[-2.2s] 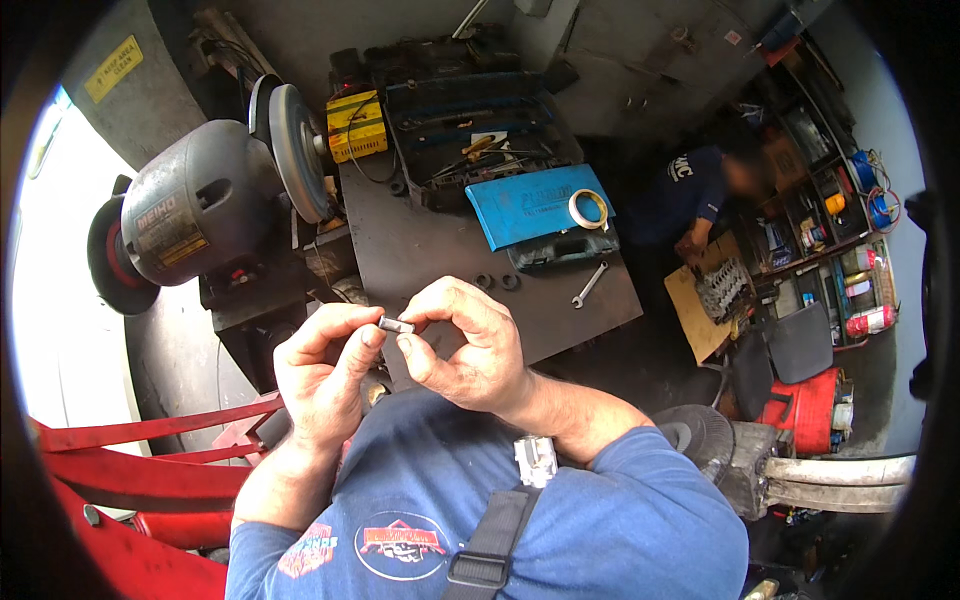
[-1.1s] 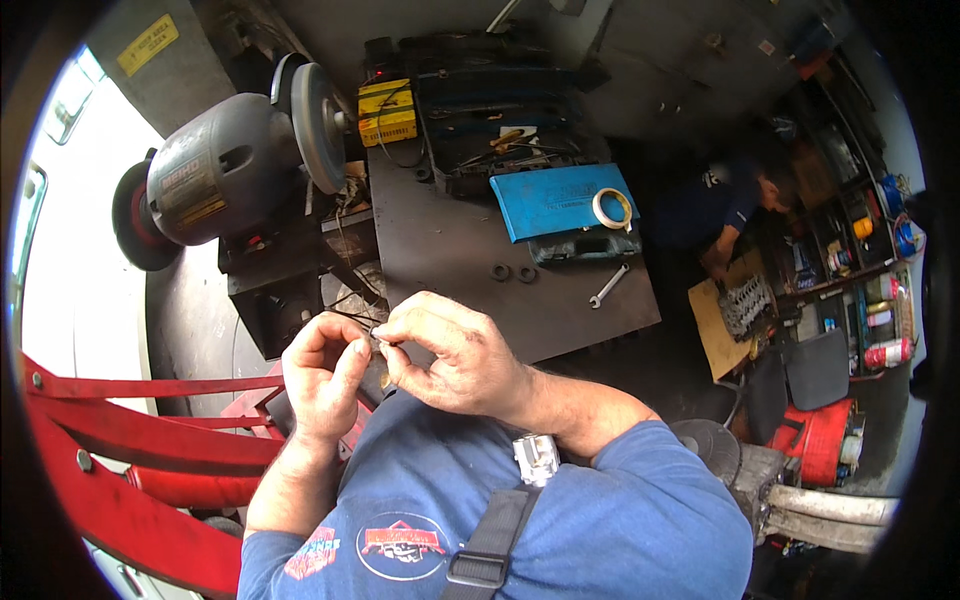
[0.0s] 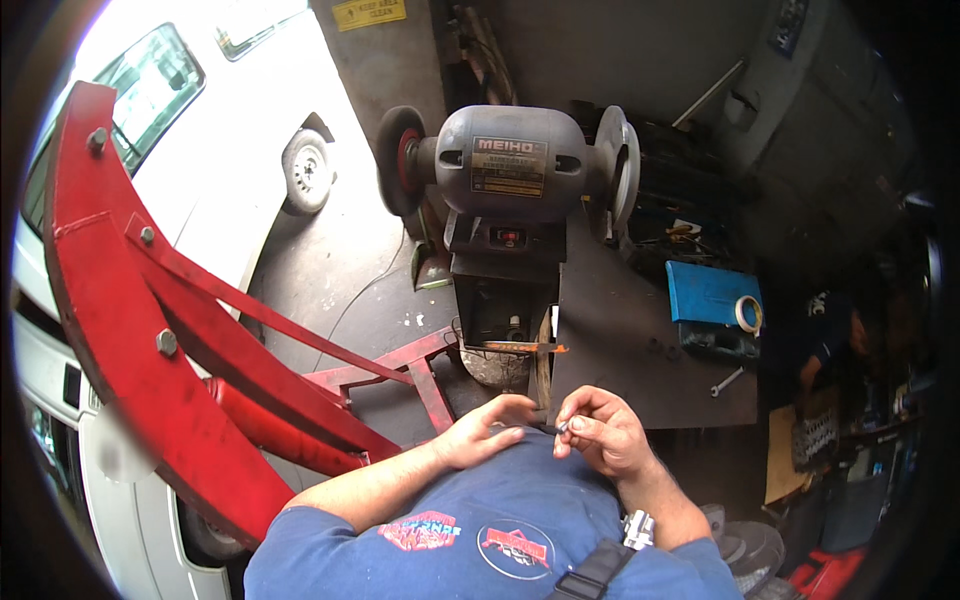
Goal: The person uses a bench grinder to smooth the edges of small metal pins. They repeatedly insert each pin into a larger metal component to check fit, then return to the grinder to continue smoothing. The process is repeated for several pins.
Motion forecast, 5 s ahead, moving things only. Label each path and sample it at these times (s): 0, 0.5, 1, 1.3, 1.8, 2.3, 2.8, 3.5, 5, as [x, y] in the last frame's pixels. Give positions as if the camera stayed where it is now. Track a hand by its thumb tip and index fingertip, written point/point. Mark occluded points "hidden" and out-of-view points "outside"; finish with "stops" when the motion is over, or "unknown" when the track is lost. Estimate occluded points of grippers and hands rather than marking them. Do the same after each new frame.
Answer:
small cylindrical metal pin: [562, 429] [637, 396] [742, 421] [807, 487] [815, 546] [813, 523] [738, 538] [722, 540] [723, 562]
long silver camshaft bearing cap with holes: [638, 529] [624, 551] [655, 547] [668, 497] [653, 492] [681, 509] [690, 533] [686, 537] [705, 531]
left hand: [514, 439]/[521, 414] [575, 540]/[601, 498] [672, 530]/[665, 535] [698, 458]/[701, 473] [669, 477]/[674, 459] [681, 514]/[695, 483] [695, 541]/[706, 503] [689, 550]/[707, 493] [660, 568]/[725, 501]
right hand: [579, 421]/[571, 415] [644, 397]/[644, 393] [751, 429]/[750, 426] [806, 499]/[812, 489] [814, 551]/[822, 545] [809, 529]/[817, 524] [728, 547]/[745, 542] [713, 550]/[726, 547] [710, 573]/[728, 570]

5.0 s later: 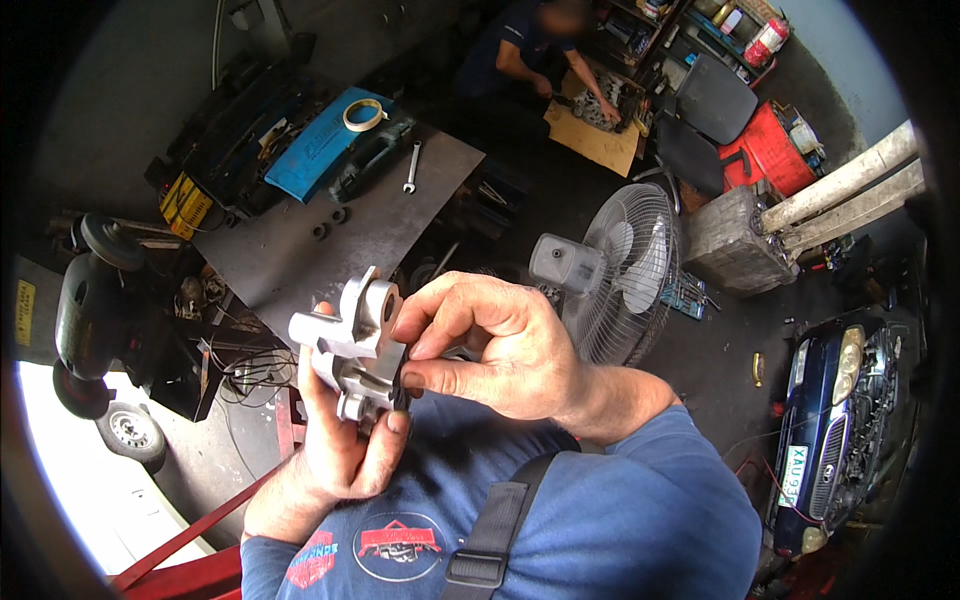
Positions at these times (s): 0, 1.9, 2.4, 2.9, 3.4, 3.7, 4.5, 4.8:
long silver camshaft bearing cap with holes: [362, 349] [357, 373] [349, 361] [435, 319] [481, 277] [488, 275] [498, 255] [514, 230]
left hand: [391, 421]/[303, 318] [341, 390]/[358, 333] [325, 324]/[380, 319] [355, 267]/[410, 298] [443, 270]/[426, 247] [447, 268]/[428, 243] [466, 274]/[437, 203] [486, 245]/[498, 187]
right hand: [414, 383]/[425, 359] [404, 357]/[391, 353] [439, 333]/[433, 294] [490, 333]/[495, 299] [514, 317]/[528, 283] [519, 315]/[529, 277] [525, 295]/[552, 270] [543, 274]/[575, 254]

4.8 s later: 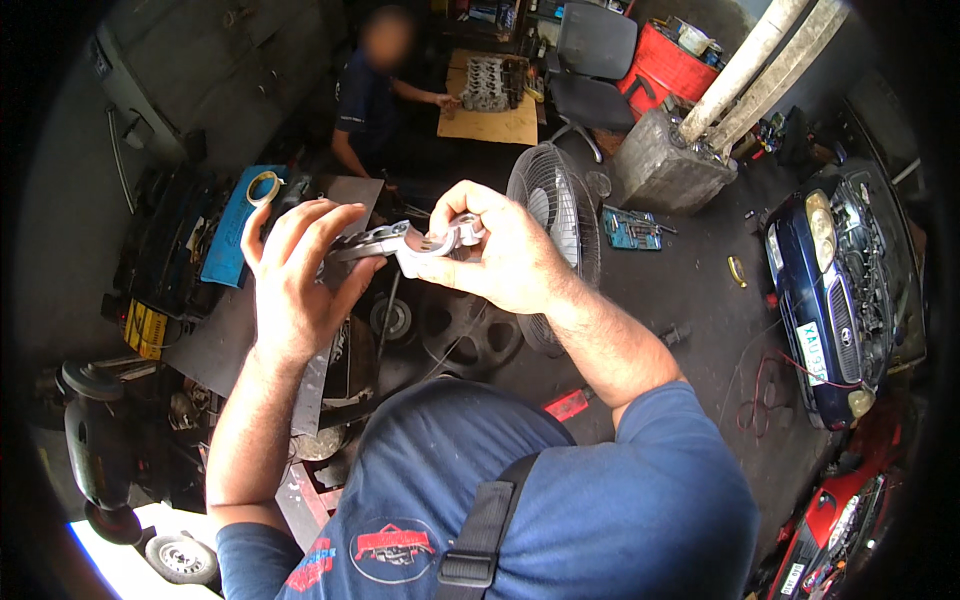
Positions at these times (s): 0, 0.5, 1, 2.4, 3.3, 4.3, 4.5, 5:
long silver camshaft bearing cap with holes: [382, 242] [380, 242] [370, 238] [398, 399] [373, 402] [388, 429] [355, 392] [321, 408]
left hand: [370, 264]/[353, 212] [361, 261]/[371, 221] [351, 258]/[352, 218] [394, 421]/[380, 390] [392, 429]/[362, 424] [405, 448]/[366, 443] [371, 420]/[352, 412] [267, 385]/[332, 407]
right hand: [422, 268]/[447, 239] [413, 271]/[433, 236] [409, 265]/[426, 224] [427, 405]/[415, 388] [389, 405]/[352, 355] [406, 431]/[352, 389] [368, 396]/[334, 342] [343, 366]/[322, 320]

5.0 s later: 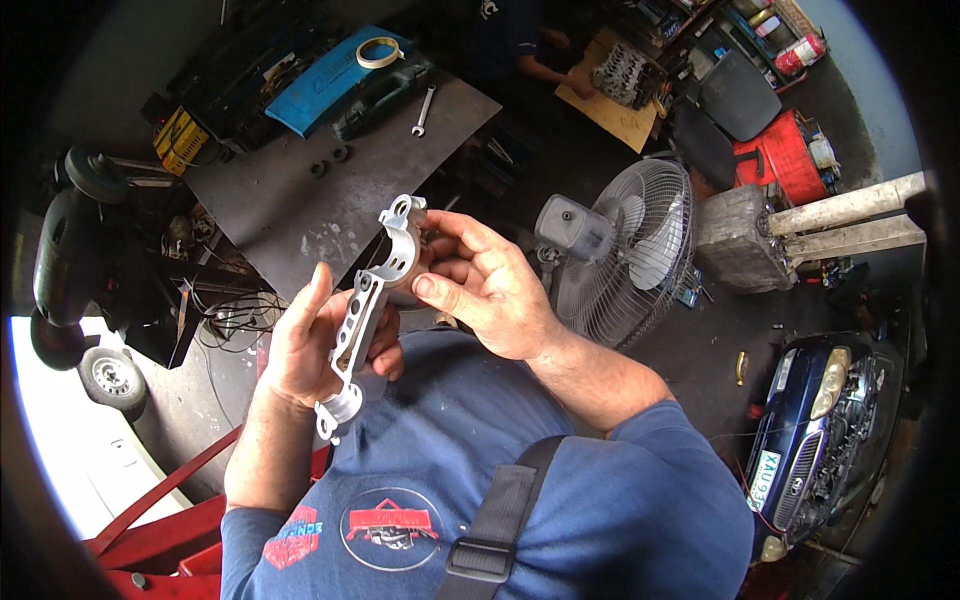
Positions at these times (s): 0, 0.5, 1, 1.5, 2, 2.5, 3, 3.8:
small cylindrical metal pin: hidden hidden hidden hidden [512, 265] [479, 285] [458, 300] [479, 288]
long silver camshaft bearing cap with holes: [365, 316] [367, 326] [387, 326] [395, 330] [391, 301] [394, 294] [380, 301] [333, 260]
left hand: [309, 261]/[376, 320] [347, 279]/[378, 334] [370, 296]/[391, 305] [402, 294]/[404, 316] [362, 285]/[393, 285] [361, 270]/[395, 273] [378, 301]/[383, 281] [341, 264]/[328, 260]
right hand: [418, 283]/[413, 218] [423, 298]/[424, 232] [401, 295]/[396, 279] [435, 297]/[438, 284] [513, 246]/[502, 263] [484, 286]/[484, 276] [462, 301]/[452, 296] [487, 293]/[477, 288]

